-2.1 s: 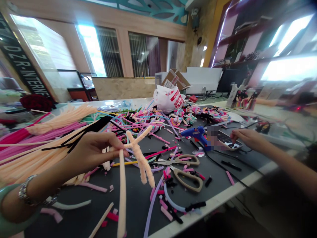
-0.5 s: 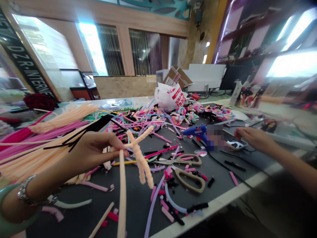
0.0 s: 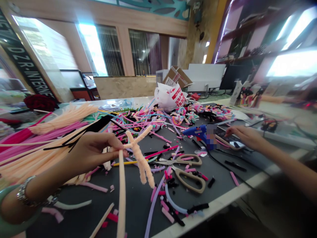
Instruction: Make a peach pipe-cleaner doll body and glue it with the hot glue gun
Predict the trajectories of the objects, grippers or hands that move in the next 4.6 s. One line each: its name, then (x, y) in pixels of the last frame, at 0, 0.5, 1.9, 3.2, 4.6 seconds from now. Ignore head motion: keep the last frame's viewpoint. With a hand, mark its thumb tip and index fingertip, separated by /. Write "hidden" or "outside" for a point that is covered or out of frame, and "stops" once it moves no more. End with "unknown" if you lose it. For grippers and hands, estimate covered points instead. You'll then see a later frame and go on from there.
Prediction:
peach pipe-cleaner doll body: (135, 148) (135, 148) (148, 169) (150, 171) (157, 171)
left hand: (122, 151)/(120, 152) (121, 151)/(120, 151) (128, 183)/(126, 186) (140, 178)/(133, 175) (137, 176)/(141, 163)
right hand: (229, 129)/(226, 135) (227, 129)/(227, 131) (131, 183)/(134, 177) (140, 172)/(141, 177) (144, 171)/(139, 172)

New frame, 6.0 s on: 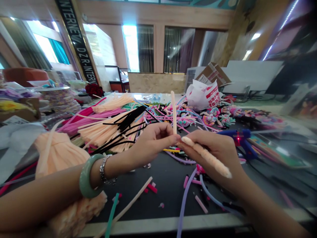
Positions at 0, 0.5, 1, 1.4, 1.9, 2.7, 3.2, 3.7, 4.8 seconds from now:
peach pipe-cleaner doll body: (193, 146) (194, 143) (194, 144) (200, 142) (199, 145) (197, 144) (193, 148) (196, 144) (199, 142)
left hand: (182, 137)/(173, 137) (181, 138)/(175, 141) (182, 141)/(179, 138) (181, 147)/(186, 136) (184, 144)/(179, 140) (181, 149)/(179, 143) (180, 141)/(172, 134) (181, 145)/(178, 137) (181, 148)/(182, 137)
right hand: (182, 147)/(184, 149) (182, 145)/(183, 147) (182, 145)/(183, 148) (185, 142)/(187, 145) (187, 144)/(187, 146) (186, 144)/(187, 147) (184, 148)/(185, 151) (185, 144)/(185, 147) (187, 142)/(189, 144)

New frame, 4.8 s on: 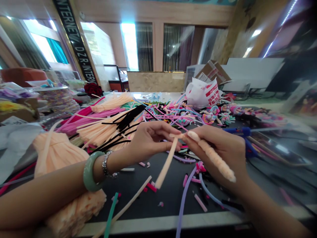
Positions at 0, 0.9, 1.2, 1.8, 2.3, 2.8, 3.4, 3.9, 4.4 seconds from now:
peach pipe-cleaner doll body: (198, 141) (193, 145) (198, 141) (199, 140) (197, 141) (192, 145) (198, 140) (198, 140) (200, 138)
left hand: (179, 147)/(181, 136) (180, 140)/(175, 136) (180, 146)/(178, 136) (176, 143)/(179, 134) (177, 144)/(175, 138) (176, 136)/(169, 129) (177, 137)/(179, 133) (180, 136)/(180, 140) (175, 147)/(177, 133)

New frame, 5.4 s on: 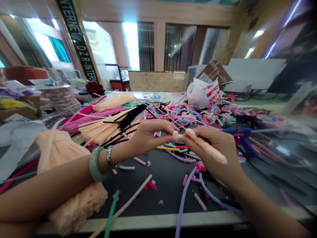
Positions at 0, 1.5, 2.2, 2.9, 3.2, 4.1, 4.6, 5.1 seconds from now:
peach pipe-cleaner doll body: (195, 139) (198, 138) (199, 136) (195, 139) (194, 139) (191, 142) (191, 144) (195, 142)
left hand: (176, 140)/(176, 139) (179, 137)/(176, 141) (178, 147)/(182, 145) (176, 141)/(177, 145) (175, 141)/(181, 136) (178, 140)/(167, 141) (178, 141)/(169, 138) (179, 144)/(175, 136)
right hand: (184, 138)/(185, 140) (185, 138)/(186, 140) (187, 136)/(190, 141) (184, 138)/(185, 142) (184, 139)/(185, 141) (182, 143)/(183, 148) (180, 143)/(182, 149) (182, 142)/(183, 145)

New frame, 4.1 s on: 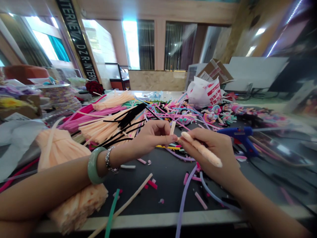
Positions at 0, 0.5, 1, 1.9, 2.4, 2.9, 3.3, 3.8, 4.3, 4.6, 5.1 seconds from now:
peach pipe-cleaner doll body: (191, 141) (192, 143) (196, 141) (197, 139) (199, 139) (199, 138) (196, 139) stops
left hand: (179, 139)/(167, 140) (179, 140)/(169, 137) (180, 143)/(175, 135) (179, 141)/(177, 138) (179, 150)/(176, 138) (177, 148)/(176, 139) (176, 143)/(175, 142) (172, 140)/(176, 146) (175, 144)/(178, 144) (174, 146)/(178, 144) (176, 143)/(178, 141)

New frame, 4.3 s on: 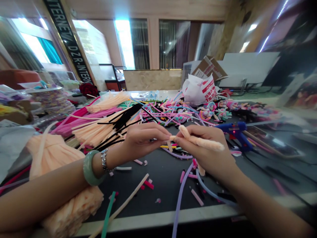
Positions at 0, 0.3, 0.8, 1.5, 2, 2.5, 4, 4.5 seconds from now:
left hand: (169, 143)/(171, 143) (168, 145)/(171, 143) (169, 142)/(171, 140) (166, 144)/(173, 144) (169, 141)/(175, 135) (169, 141)/(177, 135) (169, 142)/(176, 136) (172, 142)/(172, 139)

